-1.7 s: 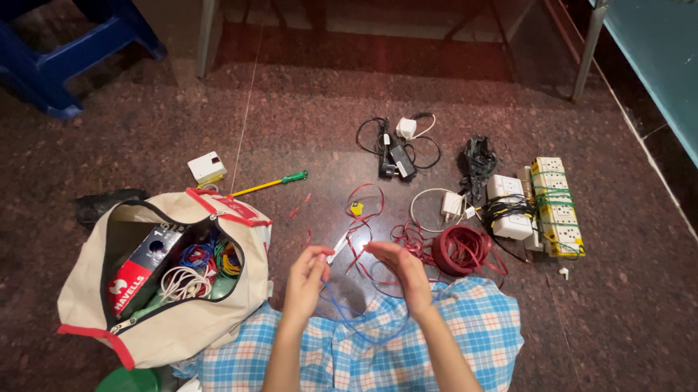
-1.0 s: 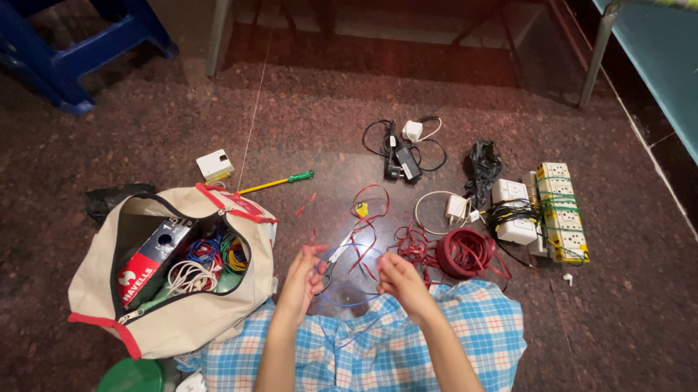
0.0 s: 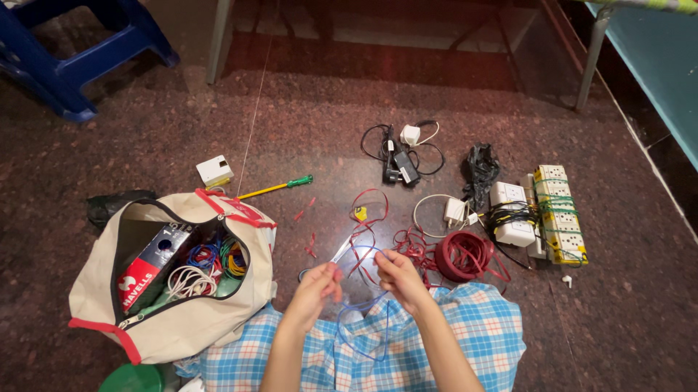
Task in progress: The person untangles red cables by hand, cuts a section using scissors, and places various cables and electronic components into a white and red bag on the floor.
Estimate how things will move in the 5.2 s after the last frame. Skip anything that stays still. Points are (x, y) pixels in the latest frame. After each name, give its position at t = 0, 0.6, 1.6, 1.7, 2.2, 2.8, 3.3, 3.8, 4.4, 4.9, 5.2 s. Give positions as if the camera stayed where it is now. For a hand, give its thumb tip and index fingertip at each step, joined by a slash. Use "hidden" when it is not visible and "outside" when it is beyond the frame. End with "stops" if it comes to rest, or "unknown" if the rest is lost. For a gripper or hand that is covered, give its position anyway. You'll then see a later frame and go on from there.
thin blue wire: (354, 292) (347, 285) (349, 267) (340, 249) (323, 269) (318, 281) (345, 277) (333, 290) (328, 290) (336, 310) (340, 300)
left hand: (332, 266)/(340, 280) (313, 265)/(326, 269) (302, 261)/(319, 259) (300, 261)/(316, 264) (295, 258)/(307, 259) (309, 253)/(310, 258) (335, 284)/(341, 291) (315, 277)/(341, 279) (327, 284)/(330, 274) (334, 294)/(355, 304) (323, 283)/(348, 285)
right hand: (381, 254)/(378, 265) (389, 246)/(383, 250) (406, 243)/(405, 237) (414, 241)/(412, 236) (407, 269)/(404, 261) (384, 299)/(377, 298) (371, 236)/(369, 233) (360, 259)/(360, 257) (341, 318)/(345, 314) (349, 289)/(345, 288) (360, 275)/(351, 294)

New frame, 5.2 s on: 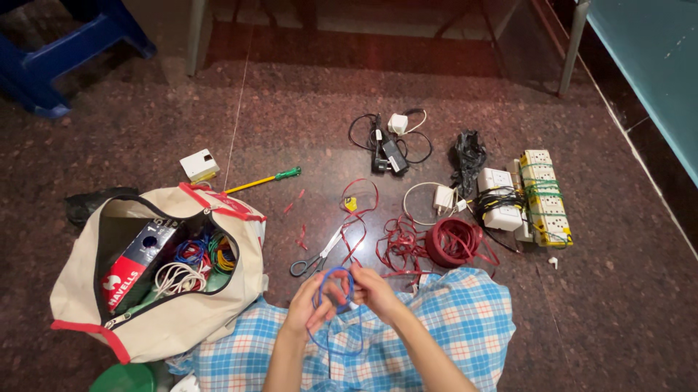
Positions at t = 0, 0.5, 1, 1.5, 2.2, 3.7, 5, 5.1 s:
thin blue wire: (336, 292) (338, 283) (334, 282) (317, 274) (347, 307) (327, 318) (316, 286) (317, 288)
loose flat red cable strand: (358, 221) (358, 221) (358, 221) (358, 221) (358, 221) (358, 221) (348, 238) (349, 249)
left hand: (318, 276)/(343, 277) (324, 269)/(336, 278) (316, 262)/(328, 276) (319, 264)/(326, 259) (333, 290)/(355, 307) (325, 295)/(329, 309) (302, 277)/(313, 272) (304, 278)/(313, 276)
right hand: (355, 266)/(347, 285) (349, 266)/(347, 280) (343, 263)/(340, 273) (331, 309)/(333, 307) (345, 287)/(344, 285) (334, 305)/(335, 302) (353, 261)/(353, 255) (341, 269)/(336, 264)

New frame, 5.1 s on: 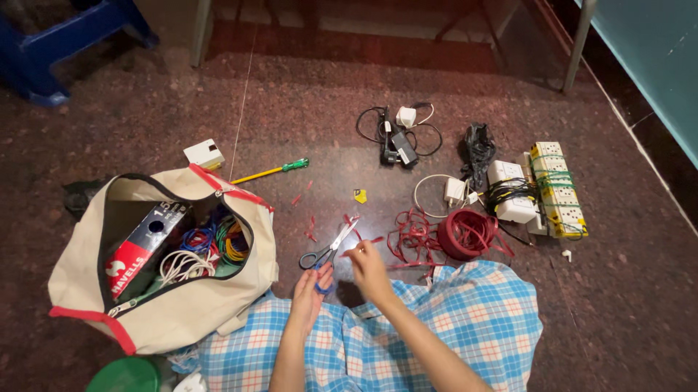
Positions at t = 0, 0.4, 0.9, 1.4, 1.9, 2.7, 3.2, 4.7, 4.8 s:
thin blue wire: (325, 281) (324, 284) (324, 286) (341, 293) (342, 298) (343, 301) (343, 289) (351, 296) (351, 295)
left hand: (312, 271)/(320, 269) (318, 274)/(323, 277) (327, 276)/(331, 278) (332, 283)/(334, 277) (331, 285)/(330, 290) (333, 279)/(338, 287) (336, 278)/(340, 284) (344, 282)/(344, 282) (344, 283)/(341, 281)
right hand: (352, 260)/(347, 255) (324, 288)/(329, 276) (328, 284)/(327, 270) (348, 283)/(343, 276) (346, 291)/(341, 284) (344, 289)/(344, 285) (346, 285)/(347, 280) (349, 285)/(352, 285) (348, 284)/(351, 285)

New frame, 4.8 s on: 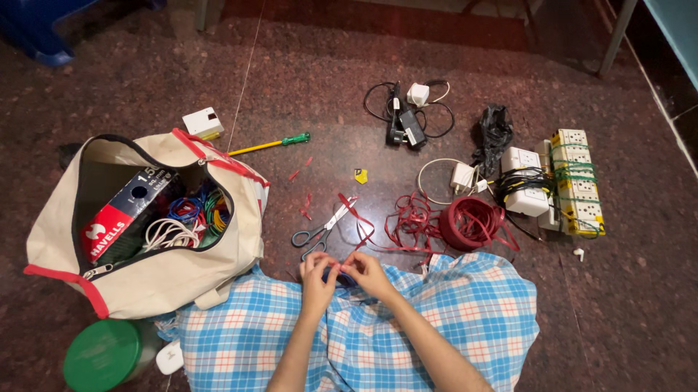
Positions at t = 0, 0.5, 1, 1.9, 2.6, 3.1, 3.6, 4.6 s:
thin blue wire: (345, 279) (343, 283) (346, 281) (350, 281) (348, 276) (342, 263) (347, 259) (349, 267)
left hand: (337, 266)/(334, 264) (330, 264)/(333, 266) (335, 262)/(336, 265) (339, 267)/(343, 270) (341, 277)/(338, 273) (341, 267)/(335, 260) (340, 262)/(334, 247) (334, 267)/(315, 264)

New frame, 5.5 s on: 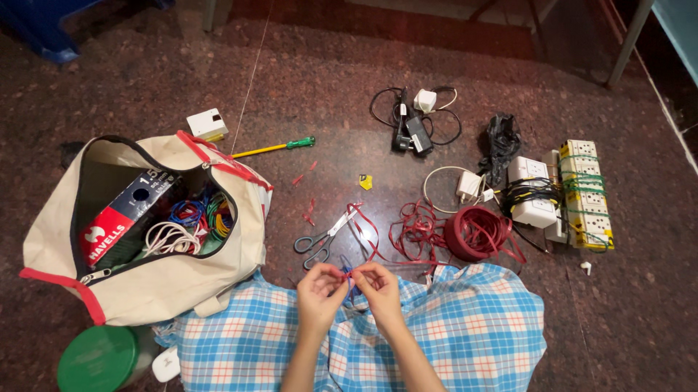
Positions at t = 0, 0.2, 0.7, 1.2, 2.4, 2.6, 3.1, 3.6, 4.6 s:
thin blue wire: (351, 282) (354, 293) (351, 297) (348, 275) (347, 268) (347, 271) (351, 267) (349, 263) (357, 275)
right hand: (357, 275)/(355, 271) (357, 275)/(356, 272) (354, 278)/(352, 275) (364, 272)/(361, 272) (359, 274)/(360, 270) (360, 274)/(360, 270) (361, 273)/(359, 272) (357, 277)/(360, 276) (369, 263)/(372, 264)

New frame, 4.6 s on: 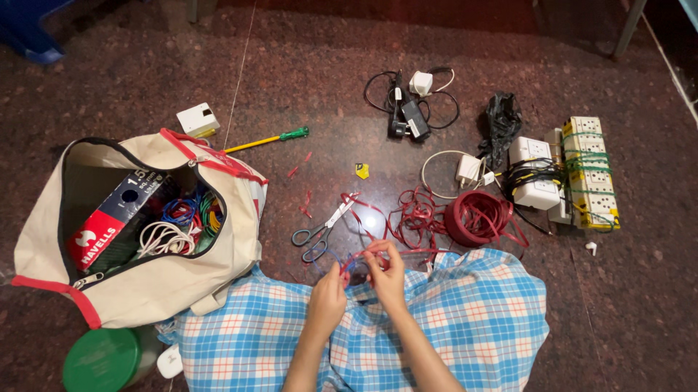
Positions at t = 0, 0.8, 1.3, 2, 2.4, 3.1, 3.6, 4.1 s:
thin blue wire: (356, 267) (326, 258) (333, 254) (334, 257) (334, 251) (322, 239) (335, 256) (347, 256)
left hand: (339, 278)/(336, 261) (329, 269)/(326, 261) (325, 261)/(334, 260) (332, 267)/(339, 263) (323, 260)/(334, 262) (308, 249)/(325, 244) (336, 255)/(346, 245) (343, 261)/(341, 255)
right hand: (367, 254)/(371, 255) (339, 277)/(344, 279) (364, 263)/(364, 263) (340, 277)/(341, 271) (334, 274)/(337, 270) (368, 259)/(362, 248) (363, 260)/(363, 256) (350, 273)/(351, 274)

